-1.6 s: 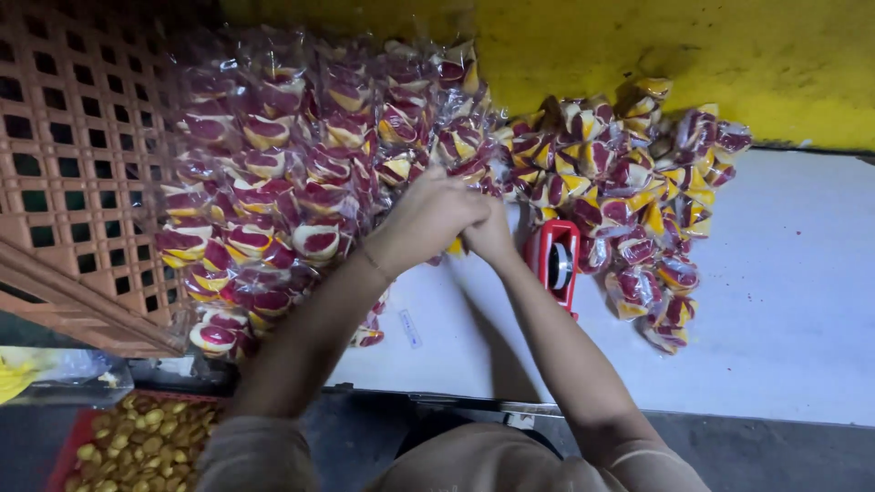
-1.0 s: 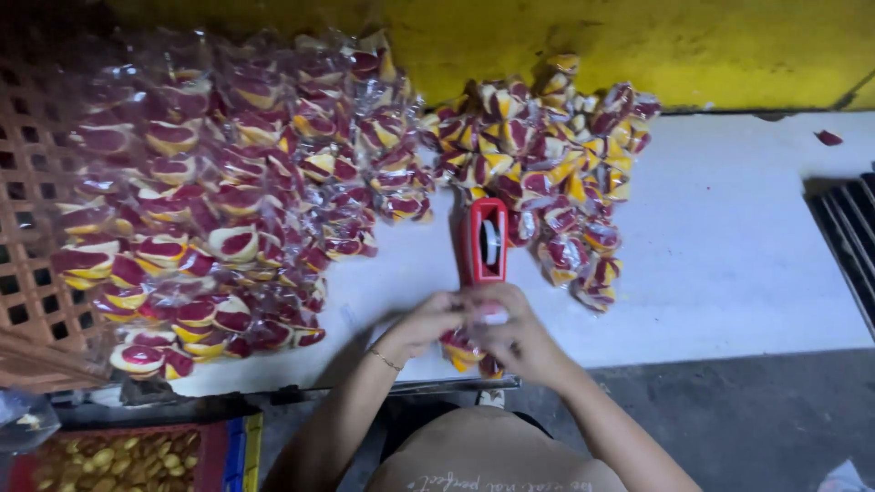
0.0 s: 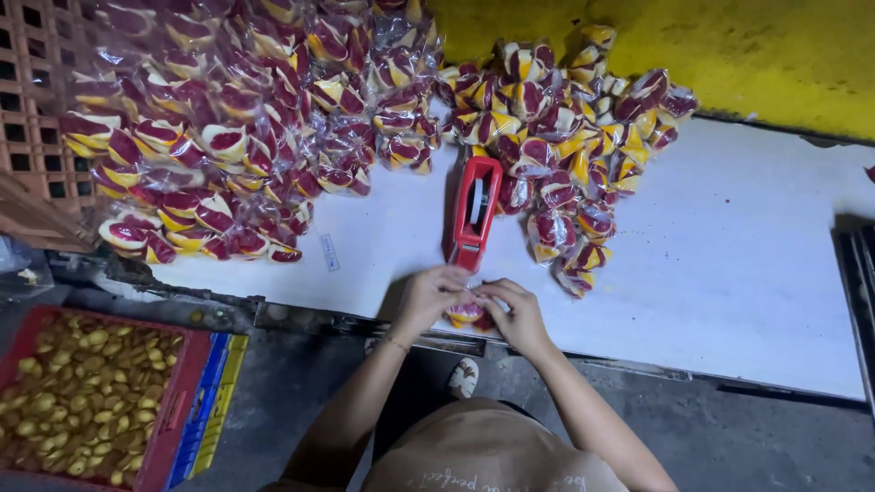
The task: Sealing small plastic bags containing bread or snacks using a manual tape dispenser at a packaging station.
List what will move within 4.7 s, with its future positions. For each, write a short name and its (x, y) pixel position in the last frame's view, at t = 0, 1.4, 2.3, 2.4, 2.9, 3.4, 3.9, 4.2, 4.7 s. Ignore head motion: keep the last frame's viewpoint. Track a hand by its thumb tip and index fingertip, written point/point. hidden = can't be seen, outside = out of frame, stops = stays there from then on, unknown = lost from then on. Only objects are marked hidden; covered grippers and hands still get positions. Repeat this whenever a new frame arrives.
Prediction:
clear bag of red-yellow pastries: (469, 310) (452, 246) hidden hidden hidden hidden hidden hidden hidden
clear bag of red-yellow pastries: (406, 150) (406, 150) (432, 212) (449, 249) (470, 342) (459, 347) (447, 339) (456, 298) (460, 316)
left hand: (475, 304)/(468, 276) (449, 240)/(439, 246) (438, 149)/(422, 133) (415, 193)/(421, 180) (472, 283)/(472, 279) (468, 325)/(459, 320) (456, 305)/(456, 297) (454, 279)/(458, 272) (452, 278)/(440, 275)
right hand: (479, 301)/(474, 293) (463, 225)/(485, 215) (426, 183)/(431, 171) (458, 208)/(455, 207) (494, 329)/(482, 327) (486, 299)/(475, 280) (453, 312)/(462, 286) (463, 286)/(461, 280) (481, 270)/(498, 259)

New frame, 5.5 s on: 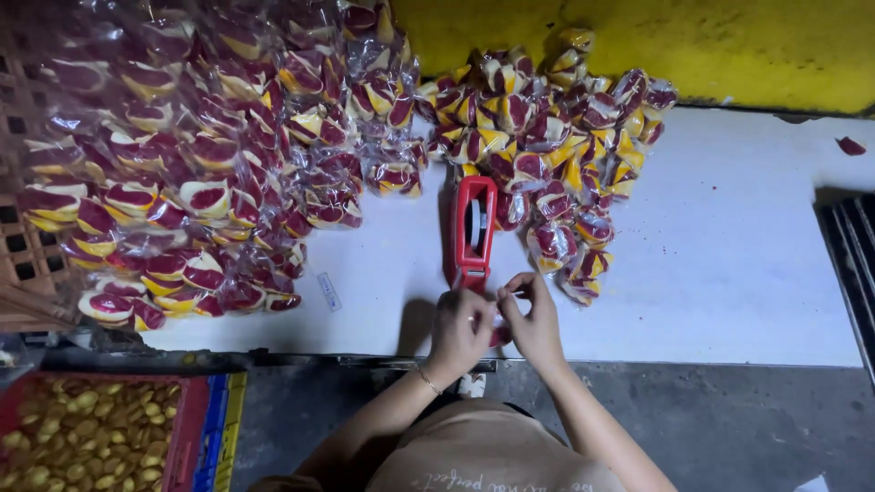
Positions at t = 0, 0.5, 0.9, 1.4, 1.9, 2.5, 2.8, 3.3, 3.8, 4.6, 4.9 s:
clear bag of red-yellow pastries: (498, 328) (557, 106) (565, 57) (565, 57) (565, 57) (565, 57) (565, 57) (565, 57) hidden hidden hidden
clear bag of red-yellow pastries: (394, 176) (393, 174) (414, 270) (462, 373) (488, 351) (480, 329) (469, 335) (466, 305) (539, 39) stops
clear bag of red-yellow pastries: (332, 208) (332, 208) (332, 208) (332, 208) (332, 208) (332, 208) (332, 208) (332, 208) (324, 207) (489, 366) (499, 360)
left hand: (490, 305)/(486, 316) (410, 166)/(411, 163) (411, 243)/(412, 230) (473, 350)/(469, 349) (497, 333)/(496, 323) (473, 307)/(460, 304) (459, 304)/(449, 296) (446, 282)/(442, 284) (354, 199)/(355, 194) (496, 355)/(482, 341) (512, 343)/(503, 340)
right hand: (503, 291)/(509, 286) (461, 172)/(489, 120) (420, 260)/(418, 261) (485, 336)/(467, 338) (505, 333)/(512, 326) (492, 304)/(507, 298) (474, 272)/(483, 281) (461, 271)/(477, 260) (397, 208)/(425, 168) (489, 334)/(491, 336) (500, 328)/(507, 305)

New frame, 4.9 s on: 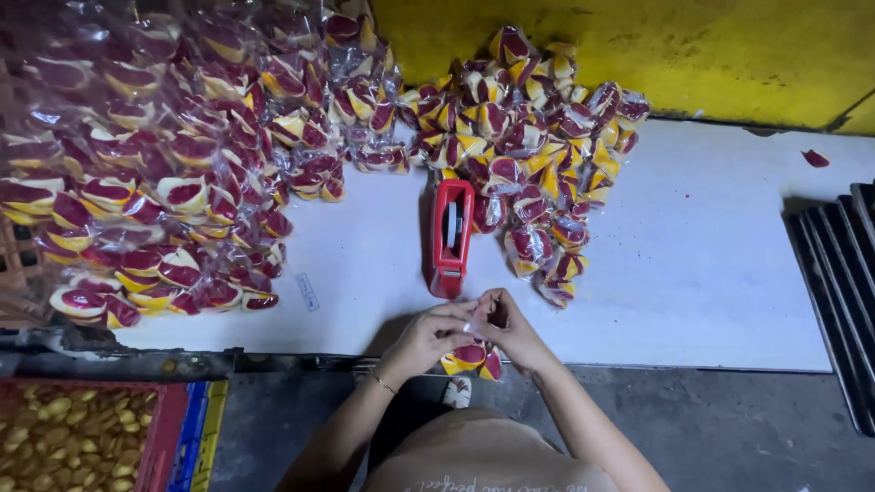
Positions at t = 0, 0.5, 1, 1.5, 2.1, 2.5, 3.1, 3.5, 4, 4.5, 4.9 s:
clear bag of red-yellow pastries: (470, 357) (449, 317) (445, 339) (458, 328) (502, 251) (548, 97) (616, 197) stops
clear bag of red-yellow pastries: (314, 179) (314, 179) (314, 179) (314, 179) (314, 179) (319, 180) (385, 256) (438, 322) (471, 386) (441, 363) (433, 320)
left hand: (482, 338)/(474, 337) (443, 317)/(438, 316) (435, 312)/(428, 299) (437, 302)/(434, 290) (430, 224)/(423, 212) (316, 169)/(317, 175) (369, 224)/(379, 229) (431, 261)/(429, 271) (482, 373)/(469, 352) (439, 333)/(443, 326) (428, 307)/(430, 302)
right hand: (472, 326)/(480, 303) (451, 320)/(447, 312) (460, 294)/(475, 281) (465, 301)/(460, 299) (488, 262)/(504, 223) (368, 232)/(379, 191) (390, 232)/(397, 210) (450, 301)/(454, 301) (473, 359)/(473, 357) (445, 324)/(451, 321) (444, 315)/(440, 306)

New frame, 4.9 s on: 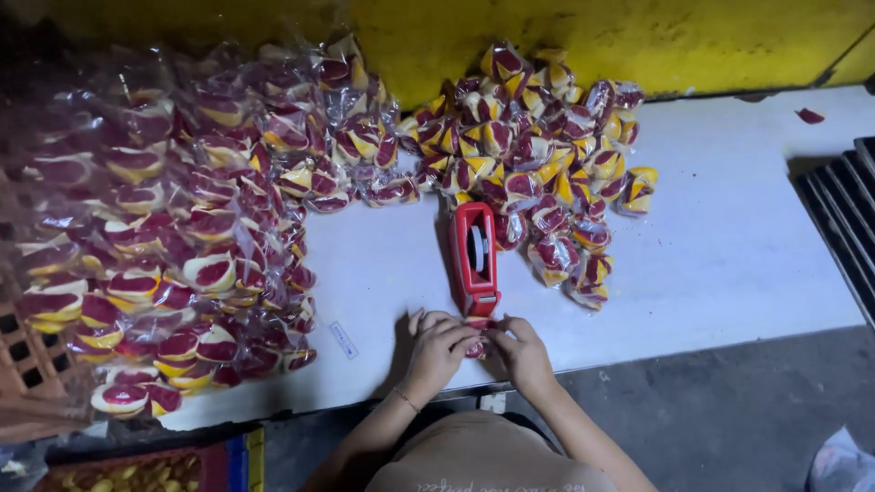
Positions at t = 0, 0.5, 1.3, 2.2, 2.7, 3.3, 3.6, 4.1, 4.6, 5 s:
clear bag of red-yellow pastries: (477, 344) (484, 359) (519, 339) (586, 195) (618, 125) stops
clear bag of red-yellow pastries: hidden hidden hidden (353, 164) (408, 369) (512, 407) (533, 414) (496, 352) (490, 361) (483, 358)
left hand: (478, 338)/(478, 333) (474, 337)/(463, 335) (522, 334)/(523, 341) (328, 137)/(331, 139) (406, 312)/(416, 333) (528, 396)/(512, 384) (535, 398)/(534, 396) (501, 350)/(495, 343) (480, 340)/(468, 335) (471, 337)/(459, 329)
right hand: (493, 342)/(487, 334) (494, 296)/(504, 289) (530, 316)/(531, 310) (352, 200)/(382, 146) (427, 375)/(412, 368) (514, 386)/(508, 379) (535, 371)/(532, 354) (506, 347)/(494, 342) (492, 327)/(517, 318) (489, 317)/(493, 318)

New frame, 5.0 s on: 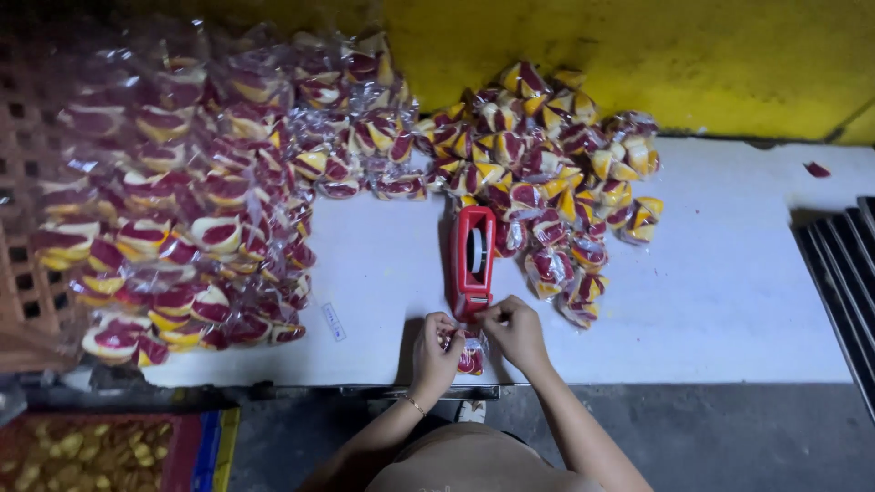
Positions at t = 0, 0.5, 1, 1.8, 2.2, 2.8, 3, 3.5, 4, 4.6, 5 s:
clear bag of red-yellow pastries: (469, 357) (511, 344) (556, 116) hidden hidden hidden hidden hidden hidden hidden hidden
clear bag of red-yellow pastries: hidden hidden (351, 116) (460, 340) (512, 375) (495, 357) (493, 359) (471, 351) (450, 327) (534, 186) (598, 138)
clear bag of red-yellow pastries: (398, 184) (398, 184) (398, 184) (398, 184) (398, 184) (398, 184) (398, 184) (398, 184) (398, 184) (398, 184) (445, 208)
left hand: (461, 335)/(449, 325) (511, 334)/(508, 314) (383, 113)/(367, 107) (460, 296)/(459, 310) (509, 362)/(515, 358) (499, 357)/(486, 346) (494, 364)/(485, 360) (456, 327)/(444, 327) (442, 299)/(432, 295) (377, 173)/(380, 151) (421, 195)/(430, 172)
right hand: (480, 317)/(484, 318) (520, 313)/(521, 300) (480, 208)/(519, 177) (474, 328)/(465, 320) (517, 340)/(522, 330) (511, 357)/(497, 348) (507, 360)/(501, 357) (470, 277)/(479, 287) (456, 316)/(454, 315) (520, 207)/(558, 189) (437, 221)/(456, 176)

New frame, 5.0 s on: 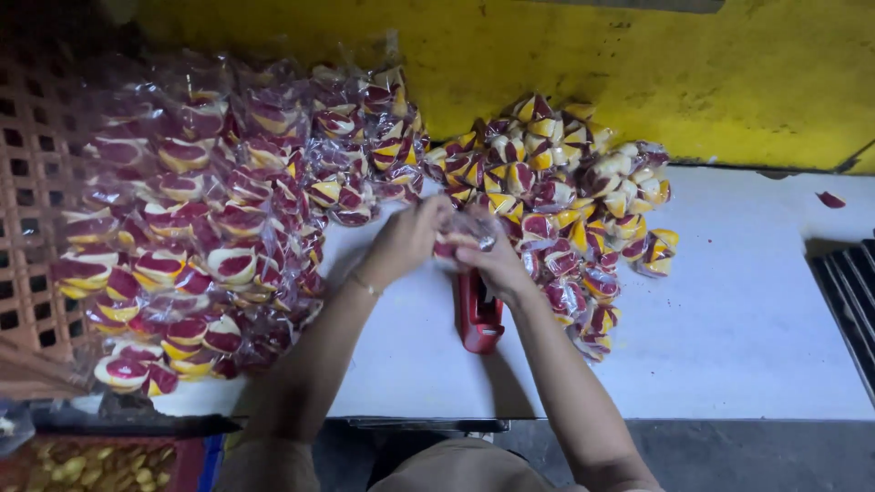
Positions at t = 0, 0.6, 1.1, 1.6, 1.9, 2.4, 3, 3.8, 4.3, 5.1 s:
clear bag of red-yellow pastries: (459, 239) (505, 429) (492, 411) (486, 386) (489, 390) (515, 382) (606, 216) hidden hidden hidden
clear bag of red-yellow pastries: hidden hidden hidden hidden hidden hidden (337, 158) (424, 224) (477, 359) (504, 419)
left hand: (438, 230)/(448, 208) (514, 421)/(508, 409) (507, 401)/(504, 390) (492, 377)/(473, 382) (478, 370)/(464, 372) (507, 376)/(507, 382) (340, 171)/(350, 171) (426, 220)/(422, 235) (494, 316)/(494, 314) (511, 393)/(506, 390)
right hand: (455, 257)/(473, 211) (515, 399)/(505, 400) (509, 397)/(512, 395) (501, 362)/(510, 384) (486, 319)/(491, 323) (522, 372)/(529, 355) (516, 261)/(532, 254) (403, 236)/(416, 206) (491, 353)/(487, 341) (515, 379)/(511, 371)

